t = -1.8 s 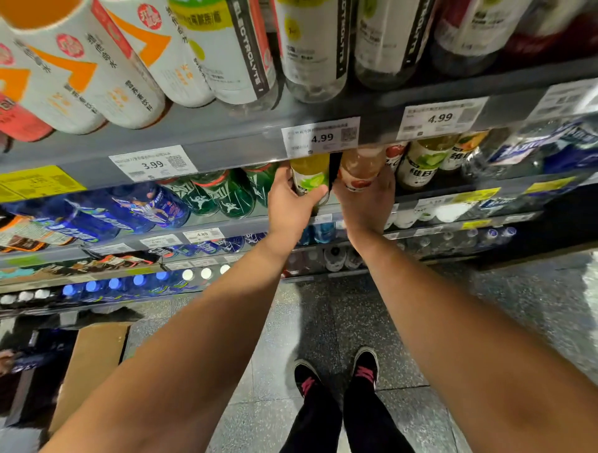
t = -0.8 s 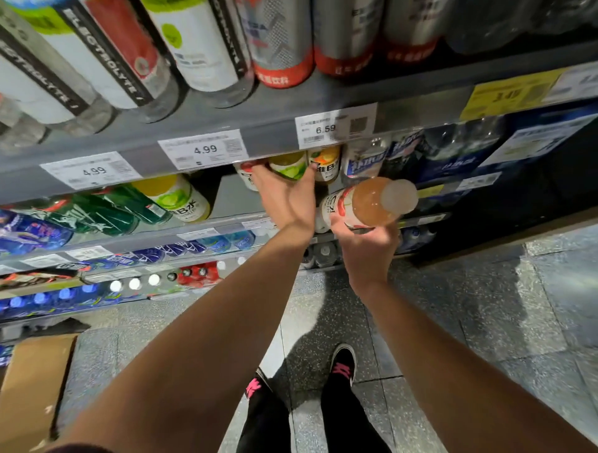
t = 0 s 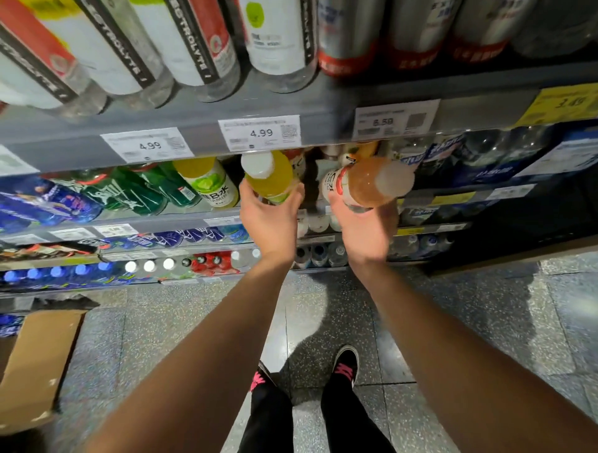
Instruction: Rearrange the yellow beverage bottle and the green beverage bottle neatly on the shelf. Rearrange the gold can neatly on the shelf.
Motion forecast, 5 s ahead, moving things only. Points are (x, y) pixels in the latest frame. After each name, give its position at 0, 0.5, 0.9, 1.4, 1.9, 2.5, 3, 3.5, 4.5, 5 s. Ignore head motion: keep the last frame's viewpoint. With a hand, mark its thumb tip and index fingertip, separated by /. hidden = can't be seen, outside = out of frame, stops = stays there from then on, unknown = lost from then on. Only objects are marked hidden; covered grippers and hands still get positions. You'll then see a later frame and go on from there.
yellow drink bottle with lime label: (270, 179) (244, 172) (246, 175) (249, 181) stops
peach drink bottle with red fruit label: (364, 183) (329, 162) (323, 165) (318, 175) hidden hidden (304, 176) stops
left hand: (299, 185)/(267, 178) (269, 169)/(237, 171) (267, 187)/(233, 179) (274, 205)/(246, 197) (155, 184)/(145, 162) unknown
right hand: (330, 191)/(368, 182) (305, 179)/(337, 165) (306, 171)/(340, 156) (313, 198)/(326, 204) (204, 196)/(238, 182) unknown

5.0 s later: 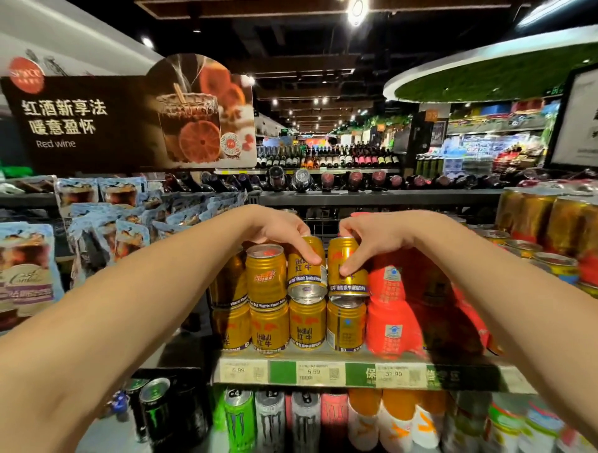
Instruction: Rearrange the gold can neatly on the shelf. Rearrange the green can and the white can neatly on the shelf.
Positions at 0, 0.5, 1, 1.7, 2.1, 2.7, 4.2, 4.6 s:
gold Red Bull can: (306, 262) (309, 261) (309, 274) stops
left hand: (317, 267)/(308, 256) (323, 269)/(304, 233) (323, 289)/(305, 251) (323, 276)/(317, 232) (336, 326)/(319, 305) (282, 437)/(260, 426) (274, 439)/(231, 411) (272, 440)/(230, 414)
right hand: (341, 275)/(350, 245) (346, 280)/(338, 243) (343, 292)/(335, 246) (342, 284)/(339, 232) (344, 326)/(353, 287) (321, 446)/(332, 418) (290, 441)/(310, 421) (292, 439)/(313, 424)

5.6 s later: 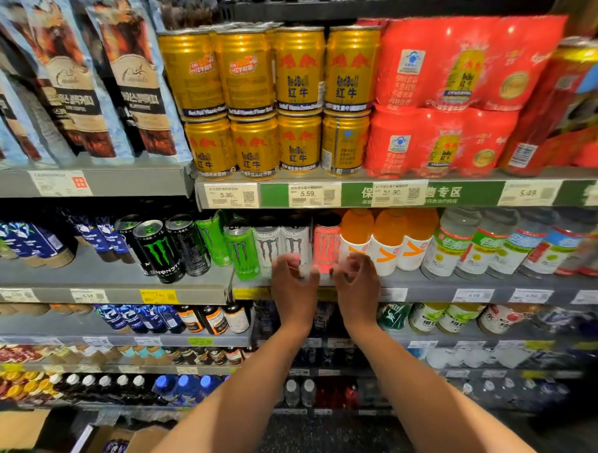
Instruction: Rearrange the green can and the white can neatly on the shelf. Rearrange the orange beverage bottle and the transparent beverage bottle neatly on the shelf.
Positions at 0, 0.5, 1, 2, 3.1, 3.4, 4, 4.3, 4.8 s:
left hand: (315, 269)/(301, 262) (397, 265)/(384, 265) (399, 256)/(384, 262) (463, 259)/(445, 246) (534, 256)/(502, 247) (533, 256)/(505, 247) (538, 260)/(524, 252) (560, 274)/(558, 264) outside/(568, 250)
right hand: (336, 268)/(348, 260) (409, 270)/(418, 253) (429, 274)/(430, 262) (486, 273)/(487, 249) (548, 258)/(566, 244) (540, 256)/(558, 242) (549, 266)/(564, 252) outside outside

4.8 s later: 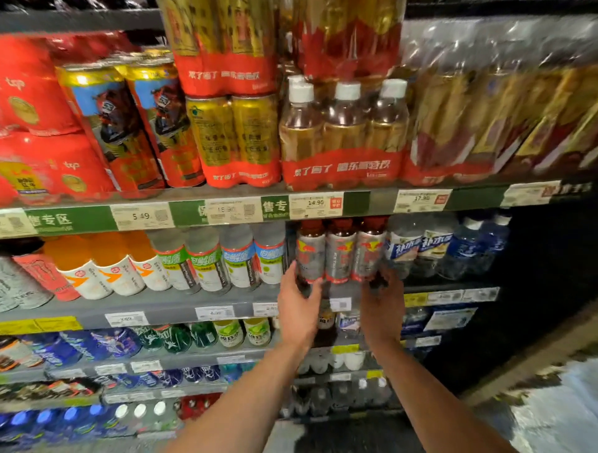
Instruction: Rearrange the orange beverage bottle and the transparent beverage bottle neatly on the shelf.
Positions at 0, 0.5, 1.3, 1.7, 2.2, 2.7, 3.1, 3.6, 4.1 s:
left hand: (320, 277)/(296, 260) (321, 267)/(296, 254) (319, 267)/(293, 257) (342, 265)/(295, 257) (335, 264)/(295, 259) (388, 276)/(379, 270) (410, 262)/(382, 245) (404, 262)/(382, 242) (400, 281)/(383, 261)
right hand: (364, 275)/(373, 265) (367, 278)/(383, 255) (362, 276)/(378, 251) (359, 275)/(372, 250) (350, 266)/(369, 248) (413, 278)/(430, 264) (417, 281)/(442, 256) stops

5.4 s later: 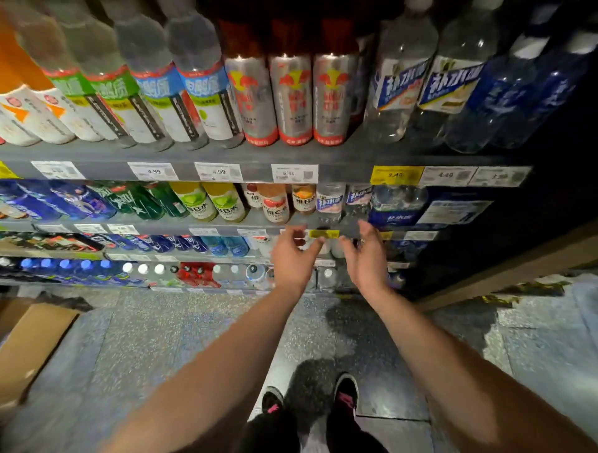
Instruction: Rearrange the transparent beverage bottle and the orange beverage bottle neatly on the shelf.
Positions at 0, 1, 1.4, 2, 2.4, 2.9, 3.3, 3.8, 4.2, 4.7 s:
yellow drink bottle with lime label: (194, 200) (194, 200) (194, 200) (194, 200) (194, 200) (194, 200) (191, 199) (196, 194) (201, 192) (207, 190)
peach drink bottle with red fruit label: (274, 203) (274, 203) (274, 203) (278, 195) (279, 194) stops
left hand: (322, 237)/(307, 228) (336, 211)/(322, 207) (296, 220)/(284, 215) (290, 210)/(271, 196) (288, 206)/(271, 201) (259, 216)/(248, 212) (206, 214)/(188, 209) (209, 212)/(192, 198) (209, 205)/(195, 192) (212, 204)/(202, 194)
right hand: (342, 237)/(357, 223) (339, 224)/(358, 209) (326, 225)/(332, 216) (294, 218)/(313, 196) (290, 218)/(314, 196) (279, 222)/(290, 209) (230, 224)/(237, 210) (215, 216)/(225, 215) (222, 206)/(236, 198) (225, 208)/(231, 205)

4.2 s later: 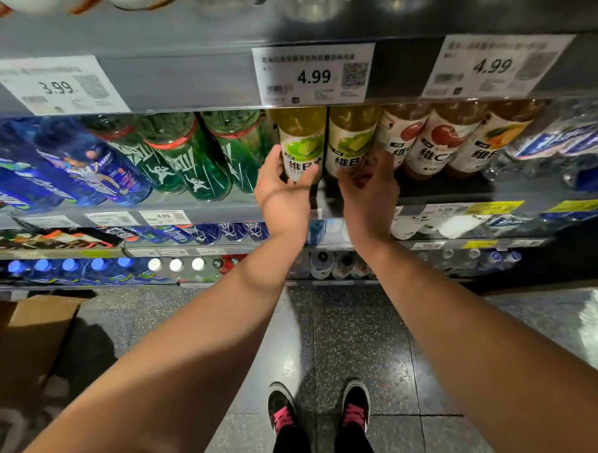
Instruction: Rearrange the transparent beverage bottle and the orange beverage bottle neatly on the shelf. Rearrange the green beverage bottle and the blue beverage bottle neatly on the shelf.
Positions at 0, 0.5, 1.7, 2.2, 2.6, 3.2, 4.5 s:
green bottle with red ring: (242, 151) (242, 151) (245, 149) (241, 153) (244, 152) (247, 149) (210, 155)
green bottle with red ring: (142, 154) (142, 154) (142, 154) (142, 154) (146, 156) (149, 152) (119, 160)
left hand: (313, 168)/(283, 147) (312, 165)/(289, 151) (219, 169)/(173, 158) (214, 176)/(183, 157) (177, 191)/(143, 180) (181, 158)/(140, 160) (60, 211)/(26, 205)
right hand: (342, 167)/(365, 153) (344, 170)/(354, 166) (223, 165)/(268, 136) (233, 172)/(260, 145) (236, 177)/(263, 162) (231, 173)/(272, 151) (101, 218)/(124, 190)

